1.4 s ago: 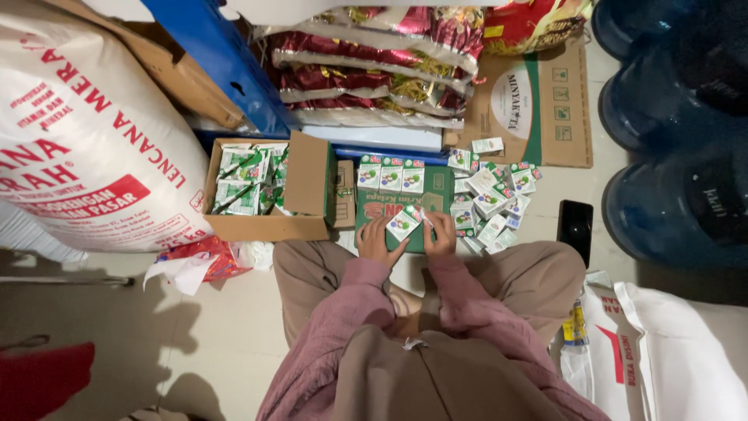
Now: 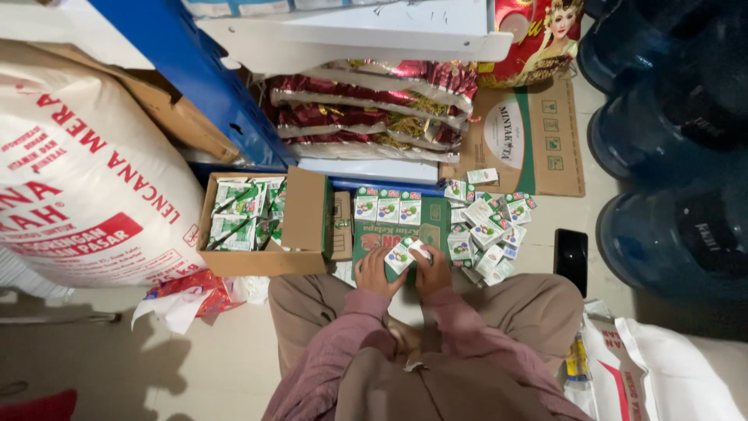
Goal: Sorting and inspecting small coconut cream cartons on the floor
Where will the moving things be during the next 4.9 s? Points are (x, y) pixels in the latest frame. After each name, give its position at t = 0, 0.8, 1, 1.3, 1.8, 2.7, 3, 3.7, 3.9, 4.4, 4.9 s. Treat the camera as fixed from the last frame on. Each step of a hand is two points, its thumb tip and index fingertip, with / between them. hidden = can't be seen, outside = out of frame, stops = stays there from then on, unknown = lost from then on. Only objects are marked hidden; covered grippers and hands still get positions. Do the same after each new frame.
small green and white coconut cream carton: (402, 255) (406, 271) (404, 258) (405, 248) (404, 253) (402, 253) (406, 251) (403, 249) (407, 252) stops
small folded white tissue: (420, 249) (430, 260) (420, 248) (400, 263) (415, 249) (403, 250) (395, 264) (391, 258) (401, 274) (412, 259) (408, 242)
left hand: (408, 269)/(389, 251) (413, 289)/(390, 268) (410, 282)/(387, 259) (406, 273)/(389, 248) (407, 274)/(389, 251) (405, 275)/(390, 251) (404, 274)/(390, 250) (401, 274)/(389, 252) (404, 276)/(389, 251) stops
right hand: (419, 261)/(409, 250) (436, 262)/(430, 256) (427, 254)/(423, 247) (411, 266)/(399, 259) (425, 258)/(410, 254) (413, 260)/(398, 252) (407, 271)/(393, 263) (401, 268)/(385, 260) (415, 273)/(398, 275) (416, 261)/(403, 265) (416, 254)/(401, 248)

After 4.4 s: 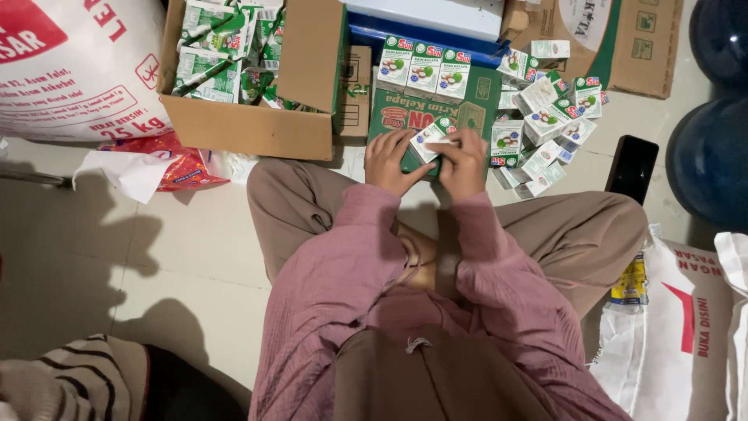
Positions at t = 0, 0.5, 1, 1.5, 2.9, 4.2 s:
small folded white tissue: (442, 143) (439, 123) (443, 119) (455, 121) (439, 127) (423, 152)
right hand: (446, 146)/(430, 148) (446, 139)/(430, 129) (447, 134)/(432, 120) (457, 141)/(446, 123) (447, 143)/(435, 133) (432, 162)/(419, 146)

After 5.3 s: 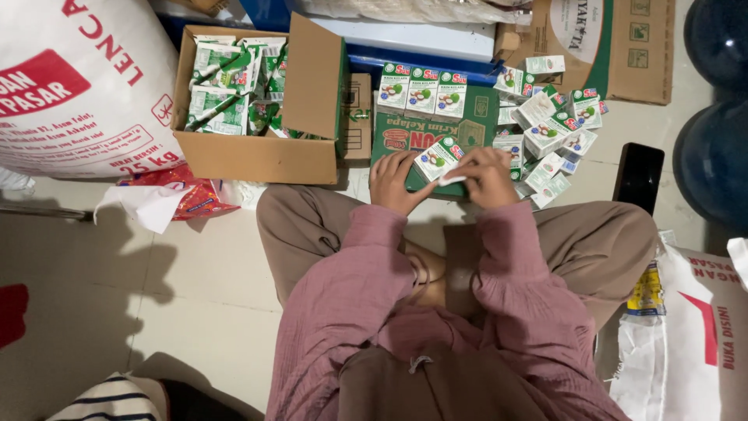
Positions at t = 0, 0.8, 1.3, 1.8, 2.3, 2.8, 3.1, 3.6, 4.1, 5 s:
small folded white tissue: (451, 178) (459, 152) (448, 161) (431, 170) (428, 168) (432, 165) (461, 152) (414, 170) (418, 166) (437, 165)
right hand: (464, 179)/(451, 177) (465, 164)/(453, 155) (454, 170)/(444, 161) (441, 178)/(433, 165) (437, 180)/(427, 164) (441, 174)/(431, 161) (463, 161)/(455, 150) (425, 178)/(415, 169) (429, 174)/(424, 170) (444, 173)/(435, 167)

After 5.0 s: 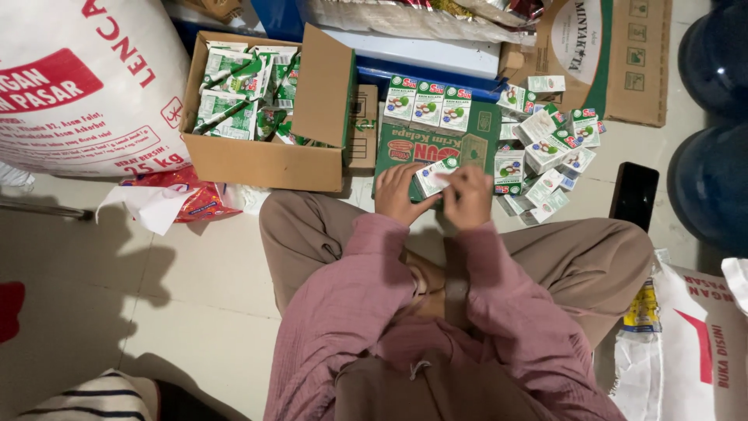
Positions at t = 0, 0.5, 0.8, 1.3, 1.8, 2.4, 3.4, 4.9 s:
small folded white tissue: (441, 175) (436, 189) (430, 171) (426, 166) (426, 180) (427, 161) (423, 177) (435, 182)
right hand: (447, 184)/(439, 177) (442, 192)/(435, 184) (434, 181)/(428, 172) (433, 179)/(425, 168) (435, 187)/(426, 179) (431, 174)/(423, 163) (431, 186)/(424, 175) (433, 183)/(431, 177)

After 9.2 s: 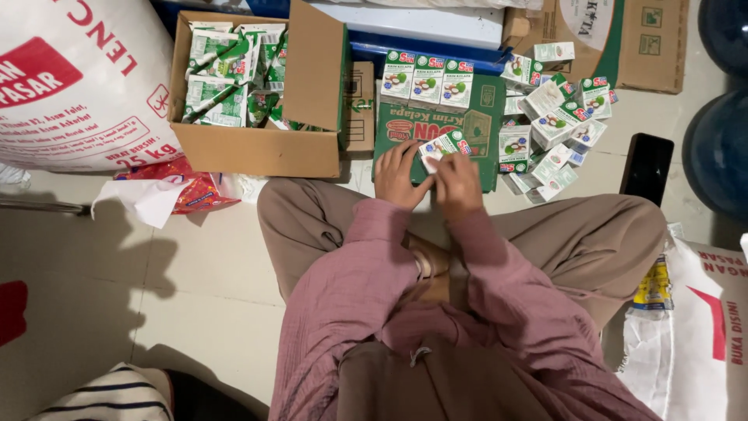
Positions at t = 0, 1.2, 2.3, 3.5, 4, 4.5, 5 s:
small folded white tissue: (431, 163) (463, 133) (477, 133) (442, 165) (429, 157) (422, 158) (466, 135)
right hand: (437, 166)/(435, 160) (460, 143)/(458, 135) (480, 136)/(479, 131) (443, 178)/(436, 167) (443, 162)/(431, 157) (429, 169)/(422, 165) (471, 146)/(466, 137)

